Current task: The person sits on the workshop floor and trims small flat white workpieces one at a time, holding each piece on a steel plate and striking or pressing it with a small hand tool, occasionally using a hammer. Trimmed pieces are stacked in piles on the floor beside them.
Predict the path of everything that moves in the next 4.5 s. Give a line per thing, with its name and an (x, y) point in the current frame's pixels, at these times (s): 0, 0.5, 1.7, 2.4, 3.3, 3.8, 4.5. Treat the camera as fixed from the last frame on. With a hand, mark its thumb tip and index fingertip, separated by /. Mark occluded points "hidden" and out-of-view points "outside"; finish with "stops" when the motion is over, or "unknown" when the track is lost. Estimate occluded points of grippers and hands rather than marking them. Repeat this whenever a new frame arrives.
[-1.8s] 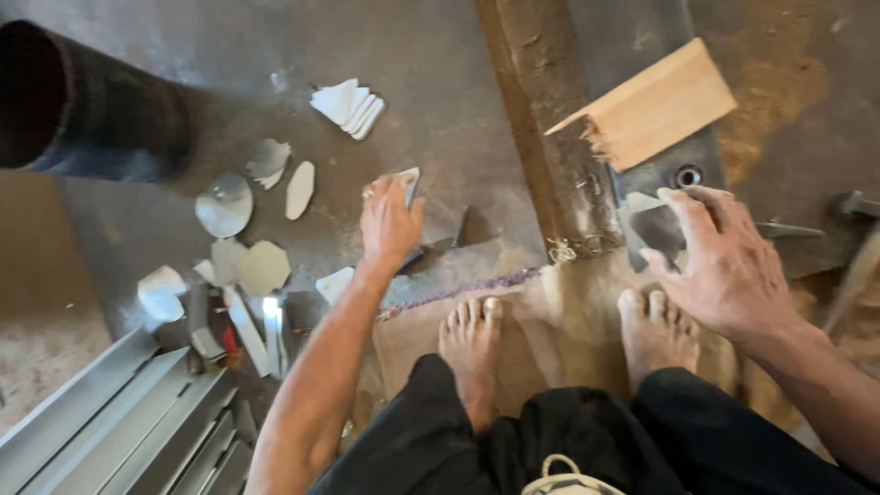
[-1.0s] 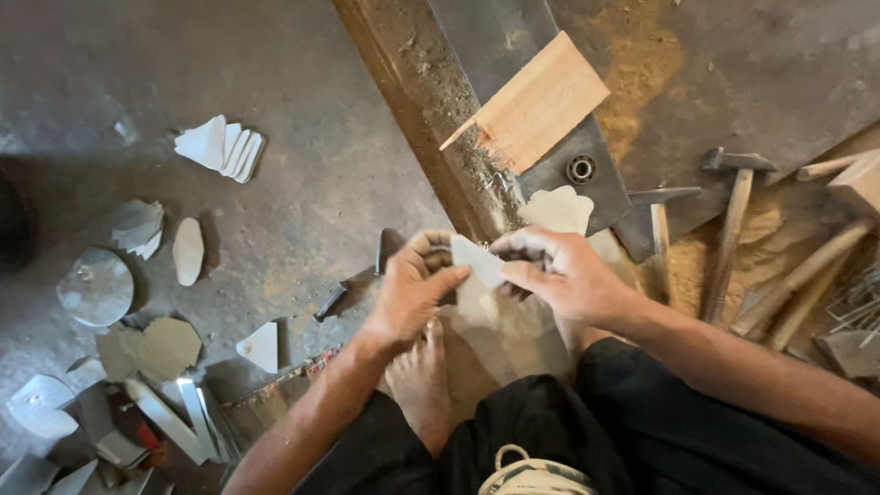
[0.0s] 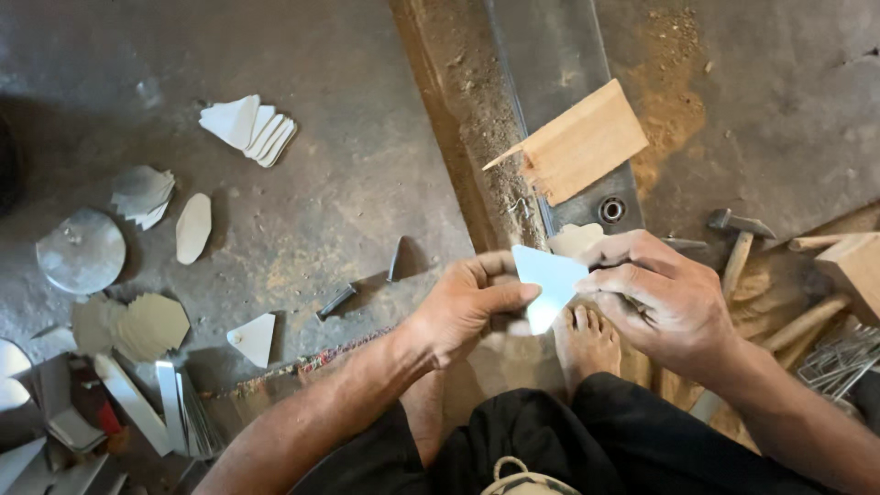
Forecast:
triangular metal blank: hidden hidden hidden (219, 138) (510, 293) (569, 288) hidden
left hand: (531, 287)/(541, 271) (528, 286)/(543, 261) (250, 146)/(221, 104) (244, 150)/(221, 122) (488, 288)/(499, 286) (508, 267)/(508, 254) (548, 254)/(540, 247)
right hand: (594, 289)/(591, 279) (610, 274)/(603, 261) (562, 332)/(563, 319) (553, 329)/(558, 315) (538, 290)/(515, 290) (592, 279)/(590, 291) (583, 278)/(606, 258)

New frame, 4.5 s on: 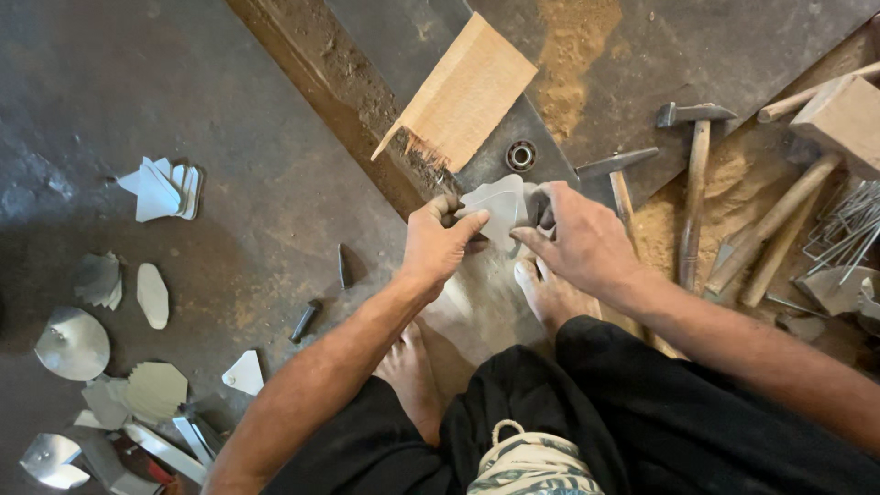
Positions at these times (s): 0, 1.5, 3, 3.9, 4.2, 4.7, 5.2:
small stack of triangular metal blanks: (495, 209) (530, 191) (509, 217) (475, 244) (471, 253) (477, 229) (467, 221)
left hand: (483, 212)/(478, 206) (471, 215)/(456, 184) (487, 219)/(489, 170) (486, 266)/(497, 197) (482, 271)/(496, 206) (487, 263)/(491, 206) (469, 224)/(476, 230)
right hand: (520, 229)/(540, 199) (551, 204)/(554, 192) (531, 215)/(519, 177) (489, 295)/(500, 224) (491, 299)/(501, 227) (493, 252)/(501, 232) (503, 255)/(501, 211)

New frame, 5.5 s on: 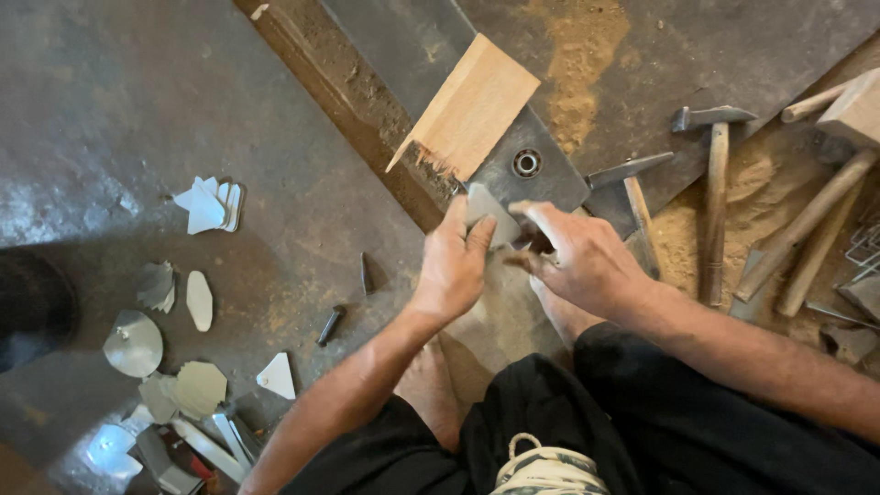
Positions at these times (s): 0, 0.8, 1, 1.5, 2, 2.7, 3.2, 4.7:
long-headed hammer with wooden handle: (638, 203) (638, 203) (638, 203) (638, 203) (638, 203) (638, 203) (638, 203) (667, 205)
dark cylindrical steel punch: (330, 326) hidden hidden hidden hidden (332, 320) (331, 252) (508, 158)
small stack of triangular metal blanks: (490, 216) (483, 176) (495, 180) (499, 158) (494, 158) (499, 158) (498, 158) (514, 164)
left hand: (489, 221)/(487, 214) (481, 183)/(480, 170) (494, 184)/(488, 170) (510, 193)/(481, 129) (387, 264)/(359, 255) (348, 333)/(327, 311) (332, 262)/(346, 258) (525, 160)/(524, 147)
right hand: (526, 247)/(523, 213) (510, 173)/(512, 162) (501, 179)/(506, 182) (505, 163)/(496, 163) (513, 154)/(513, 150) (518, 154)/(522, 148) (520, 148)/(521, 150) (689, 248)/(701, 248)

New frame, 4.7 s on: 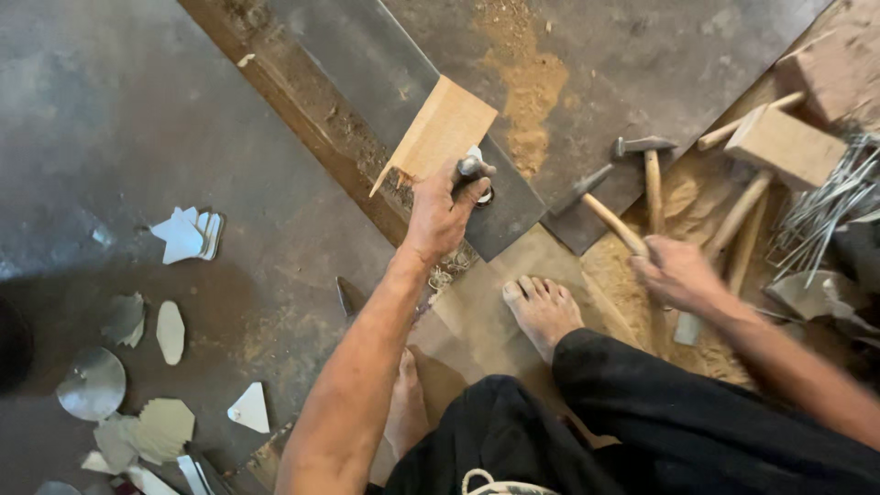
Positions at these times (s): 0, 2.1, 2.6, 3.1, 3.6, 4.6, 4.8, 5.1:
long-headed hammer with wooden handle: (612, 223) hidden hidden (599, 220) (535, 211) (633, 130) hidden hidden
dark cylindrical steel punch: (472, 169) (472, 168) (470, 168) (443, 157) (442, 161) (349, 164) (327, 165) (135, 378)
small stack of triangular metal blanks: (478, 182) (478, 182) (478, 182) (478, 182) (478, 182) (475, 166) (362, 168) (190, 355)
left hand: (487, 181)/(485, 170) (491, 182)/(486, 170) (491, 184)/(484, 173) (455, 153)/(468, 151) (448, 153)/(465, 149) (458, 185)/(457, 184) (330, 183)/(332, 169) (178, 363)/(171, 359)
right hand: (635, 260)/(645, 260) (787, 251)/(783, 273) (750, 277)/(730, 271) (601, 274)/(614, 267) (571, 265)/(589, 261) (612, 227)/(609, 237) (570, 259)/(579, 261) (512, 304)/(520, 298)

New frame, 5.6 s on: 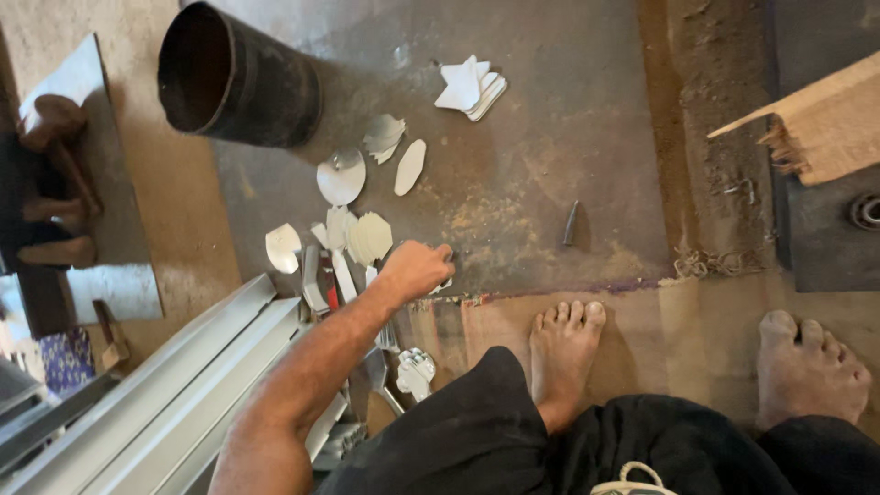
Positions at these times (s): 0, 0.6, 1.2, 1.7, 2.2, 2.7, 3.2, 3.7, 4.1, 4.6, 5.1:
dark cylindrical steel punch: (448, 256) (412, 141) (471, 93) (500, 170) (592, 209) (757, 280) hidden hidden hidden hidden hidden
thick stack of triangular metal blanks: (470, 88) (470, 88) (481, 108) (531, 175) (583, 202) (663, 243) (723, 270) (728, 286) (705, 275) (691, 283) (704, 297)
triangular metal blank: hidden hidden hidden hidden hidden hidden hidden (820, 277) (877, 250) (872, 236) hidden
triangular metal blank: hidden hidden hidden hidden hidden hidden hidden hidden (727, 272) outside outside
triangular metal blank: hidden hidden hidden hidden hidden hidden hidden hidden hidden (718, 282) (775, 292)
left hand: (437, 274)/(437, 274) (428, 137)/(418, 120) (472, 127)/(475, 86) (529, 186)/(516, 170) (695, 302)/(689, 283) (668, 229)/(692, 222) (716, 271)/(744, 244) (745, 289)/(762, 257) (709, 275)/(711, 249) (697, 285)/(698, 261) (731, 293)/(739, 280)
right hand: (775, 350)/(786, 339) (777, 347)/(782, 333) (776, 354)/(780, 330) (786, 355)/(791, 324) (775, 313)/(788, 295) (823, 304)/(849, 267) (820, 248)/(847, 215) (866, 279)/(849, 268) outside outside (828, 291)/(808, 285)

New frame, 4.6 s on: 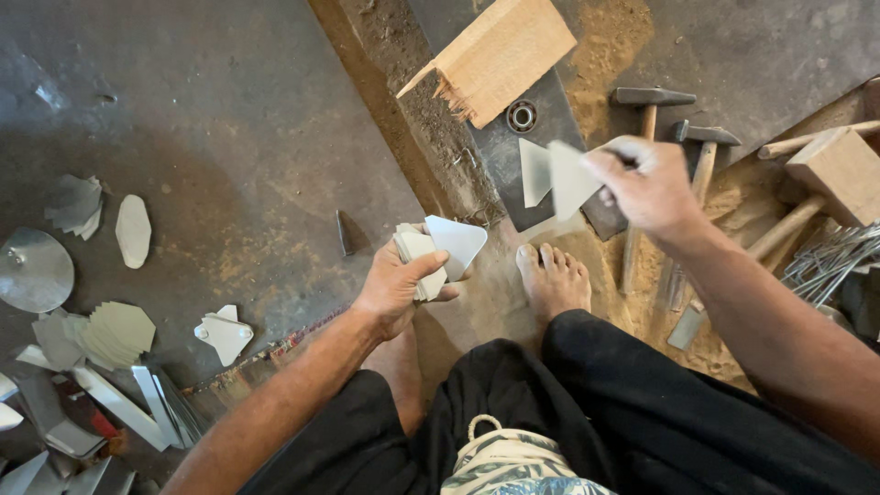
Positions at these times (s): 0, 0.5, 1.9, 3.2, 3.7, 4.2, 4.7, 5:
thick stack of triangular metal blanks: (437, 253) (447, 262) (452, 248) (453, 252) (453, 257) (462, 255) stops
triangular metal blank: (572, 179) (543, 167) hidden hidden hidden hidden hidden hidden
triangular metal blank: (458, 243) (494, 237) hidden hidden hidden hidden hidden hidden
triangular metal blank: hidden hidden hidden (523, 203) (542, 176) hidden hidden hidden
triangular metal blank: hidden hidden hidden (476, 248) (488, 248) (541, 181) hidden hidden
left hand: (443, 252)/(440, 230) (463, 251)/(469, 237) (455, 243)/(455, 220) (452, 247)/(451, 230) (460, 246)/(465, 231) (455, 245)/(465, 229) (441, 237)/(466, 224) (465, 249)/(465, 225)
right hand: (590, 160)/(585, 162) (521, 224)/(511, 223) (567, 184)/(567, 168) (551, 210)/(549, 210) (520, 235)/(514, 228) (543, 215)/(545, 199) (578, 181)/(580, 177) (511, 256)/(516, 244)

